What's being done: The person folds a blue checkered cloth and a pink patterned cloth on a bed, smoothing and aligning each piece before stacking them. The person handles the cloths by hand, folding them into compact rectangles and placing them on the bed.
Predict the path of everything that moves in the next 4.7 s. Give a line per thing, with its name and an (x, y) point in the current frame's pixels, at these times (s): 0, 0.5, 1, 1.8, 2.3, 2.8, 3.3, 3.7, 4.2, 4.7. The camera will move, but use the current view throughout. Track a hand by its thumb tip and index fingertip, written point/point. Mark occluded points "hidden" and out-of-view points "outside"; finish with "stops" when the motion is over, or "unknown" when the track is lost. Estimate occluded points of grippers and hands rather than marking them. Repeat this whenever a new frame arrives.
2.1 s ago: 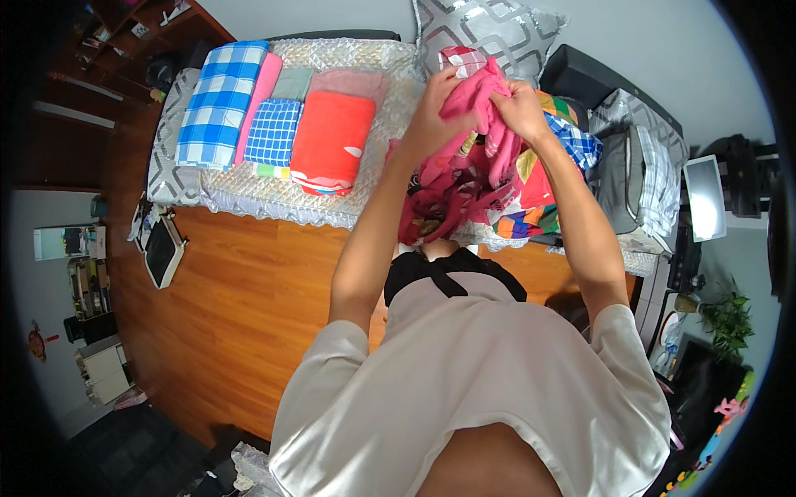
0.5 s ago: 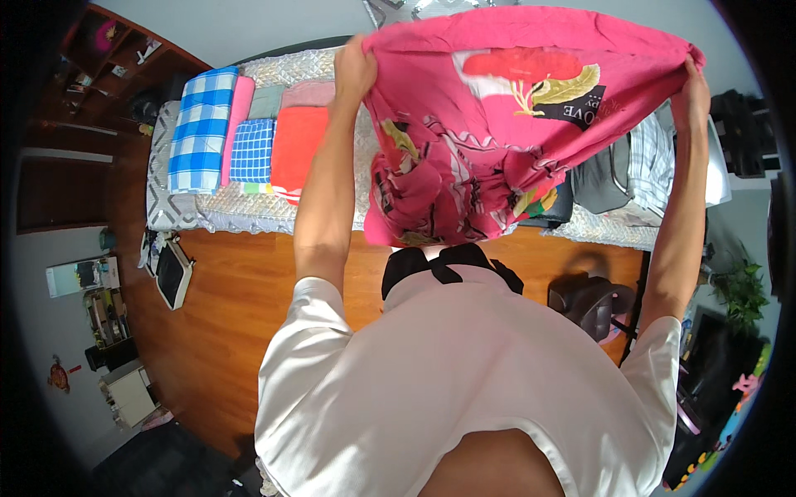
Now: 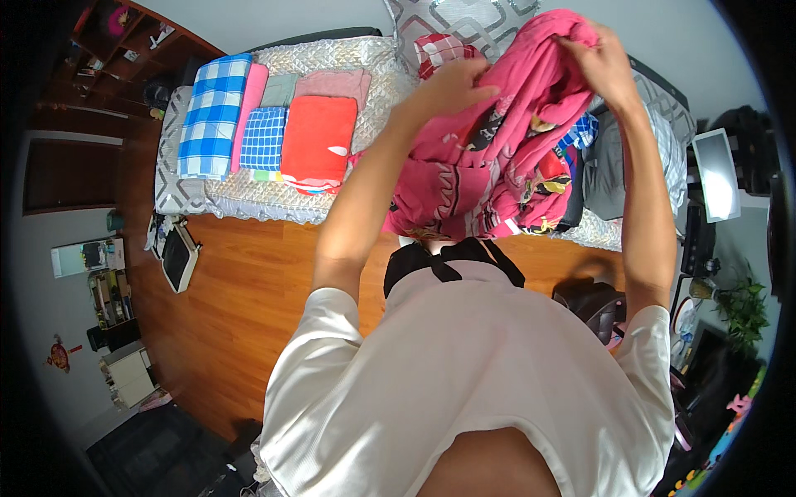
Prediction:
pink patterned cloth: (498, 149) (508, 120) (504, 113) (482, 153) (483, 132) (498, 120) (487, 171) (486, 169) (480, 181) (491, 190)
left hand: (492, 89)/(487, 74) (440, 10)/outside (374, 77)/(373, 73) (429, 123)/(437, 110) (388, 55)/(391, 38) (328, 59)/(340, 50) (336, 148)/(338, 144) (306, 161)/(301, 169) (298, 230)/(297, 228) (324, 280)/(320, 279)
right hand: (560, 40)/(555, 33) (667, 3)/outside outside (545, 82)/(534, 67) (590, 54)/(593, 46) (620, 5)/(615, 4) (659, 132)/(662, 146) (705, 170)/(704, 184) (649, 245)/(649, 231) (684, 207)/(687, 204)

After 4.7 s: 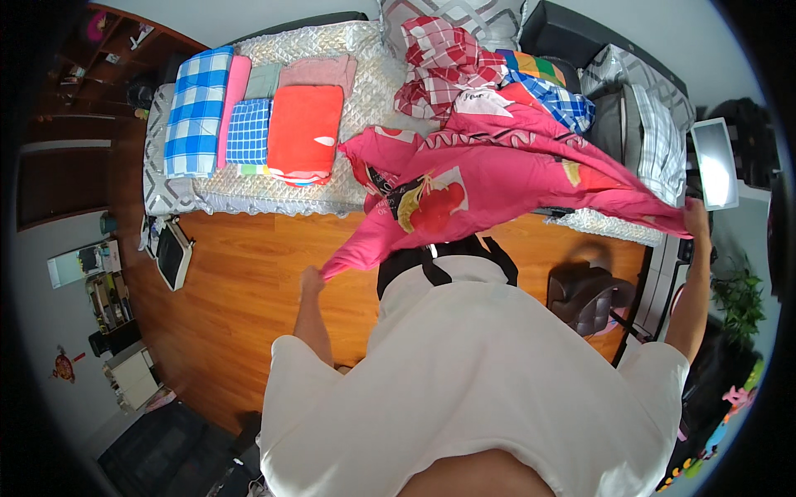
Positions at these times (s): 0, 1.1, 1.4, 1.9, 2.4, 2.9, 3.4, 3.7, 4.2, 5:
pink patterned cloth: (479, 180) (457, 159) (448, 156) (445, 163) (448, 166) (447, 166) (433, 178) (413, 188) (404, 174) (426, 187)
left hand: (311, 276)/(307, 276) (397, 212)/(388, 212) (411, 186)/(405, 177) (435, 192)/(429, 185) (431, 191)/(427, 174) (437, 217)/(438, 203) (417, 283)/(423, 271) (361, 333)/(362, 328) (257, 262)/(255, 255) (248, 262)/(243, 259)
right hand: (675, 198)/(678, 195) (543, 173)/(551, 173) (480, 184)/(483, 176) (457, 199)/(459, 173) (461, 198)/(452, 184) (447, 211)/(447, 201) (431, 200)/(435, 196) (439, 167)/(445, 162) (498, 104)/(487, 96) (515, 209)/(514, 200)

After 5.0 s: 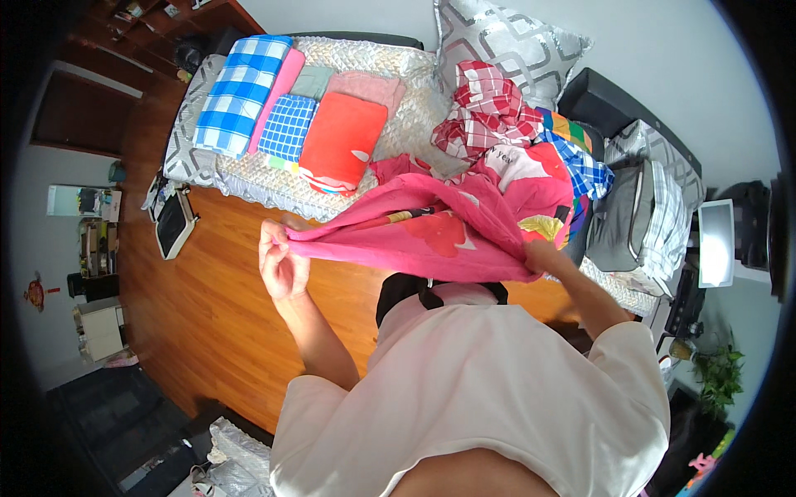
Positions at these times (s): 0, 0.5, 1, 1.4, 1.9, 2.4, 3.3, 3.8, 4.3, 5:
pink patterned cloth: (460, 221) (472, 226) (476, 222) (476, 190) (453, 164) (457, 186) (446, 187) (458, 182) (474, 180) (457, 132)
left hand: (288, 245)/(284, 241) (338, 320)/(331, 317) (276, 242)/(271, 239) (237, 178)/(232, 176) (194, 123)/(190, 119) (253, 175)/(250, 171) (253, 169)/(254, 159) (244, 176)/(244, 168) (226, 194)/(230, 189) (157, 161)/(155, 150)
right hand: (530, 260)/(531, 252) (475, 230)/(474, 212) (585, 178)/(592, 173) (618, 142)/(619, 137) (649, 109)/(651, 107) (614, 114)/(621, 115) (622, 127)/(633, 124) (616, 127)/(628, 123) (620, 125)/(626, 117) (676, 5)/(670, 4)

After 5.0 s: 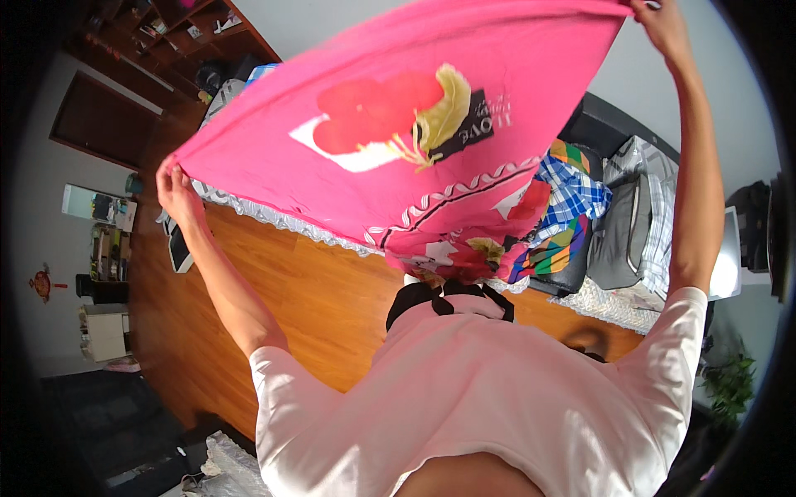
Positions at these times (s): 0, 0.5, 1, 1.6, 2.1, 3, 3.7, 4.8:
pink patterned cloth: (429, 143) (436, 192) (434, 193) (433, 198) (417, 208) (440, 196) (446, 229) (385, 186)
left hand: (175, 169)/(175, 159) (240, 199)/(238, 204) (226, 195)/(233, 189) (222, 185)/(228, 181) (226, 181)/(234, 175) (251, 201)/(251, 192) (351, 285)/(357, 279) (277, 241)/(276, 235)
right hand: outside/(625, 0) (592, 110)/(583, 106) (597, 125)/(592, 114) (615, 140)/(603, 145) (590, 172)/(603, 165) (583, 120)/(589, 116) (574, 209)/(566, 207) (516, 24)/(500, 15)

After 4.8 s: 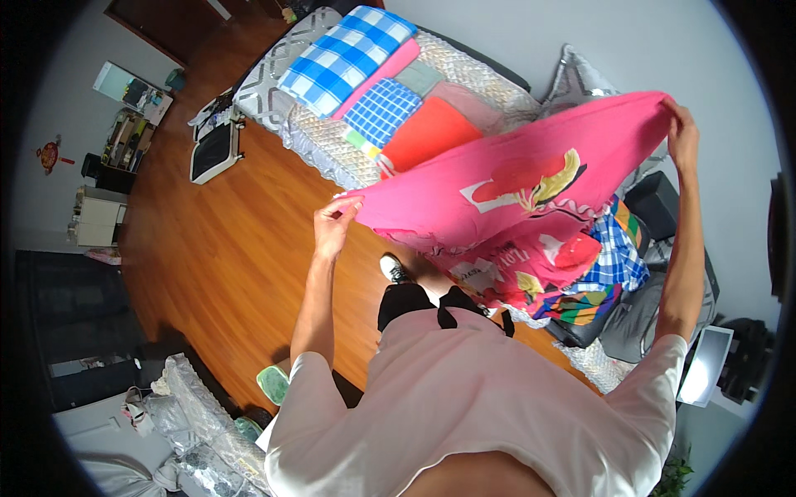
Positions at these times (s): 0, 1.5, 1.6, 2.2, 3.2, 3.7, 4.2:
pink patterned cloth: (516, 205) (345, 65) (347, 66) (356, 62) (411, 126) (416, 143) (444, 133)
left hand: (360, 206)/(361, 199) (277, 113)/(279, 109) (278, 113)/(280, 109) (320, 78)/(317, 64) (332, 228)/(334, 222) (441, 243)/(429, 240) (439, 214)/(436, 207)
right hand: (674, 115)/(665, 99) outside (368, 2)/outside (338, 44)/(344, 33) (456, 286)/(471, 288) (473, 229)/(486, 224) (532, 198)/(533, 194)

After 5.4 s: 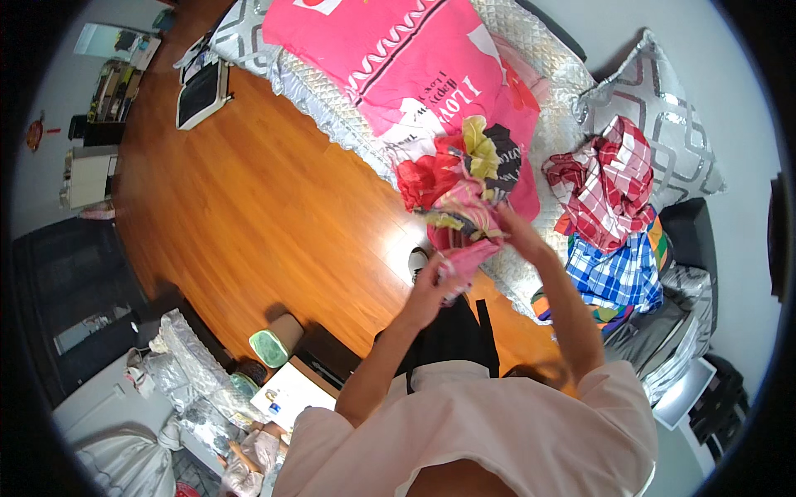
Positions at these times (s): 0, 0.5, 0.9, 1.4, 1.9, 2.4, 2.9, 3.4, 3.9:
pink patterned cloth: (442, 118) (442, 141) (446, 165) (468, 176) (578, 214) (526, 223) (547, 277) (565, 270) (561, 273)
left hand: (460, 273)/(458, 254) (472, 313)/(467, 298) (429, 276)/(429, 269) (384, 275)/(379, 267) (387, 308)/(387, 299) (347, 332)/(356, 321) (334, 324)/(336, 315) (341, 339)/(342, 338) (500, 327)/(461, 292)
right hand: (500, 208)/(496, 213) (541, 215)/(535, 209) (630, 245)/(640, 218) (683, 166)/(676, 161) unknown

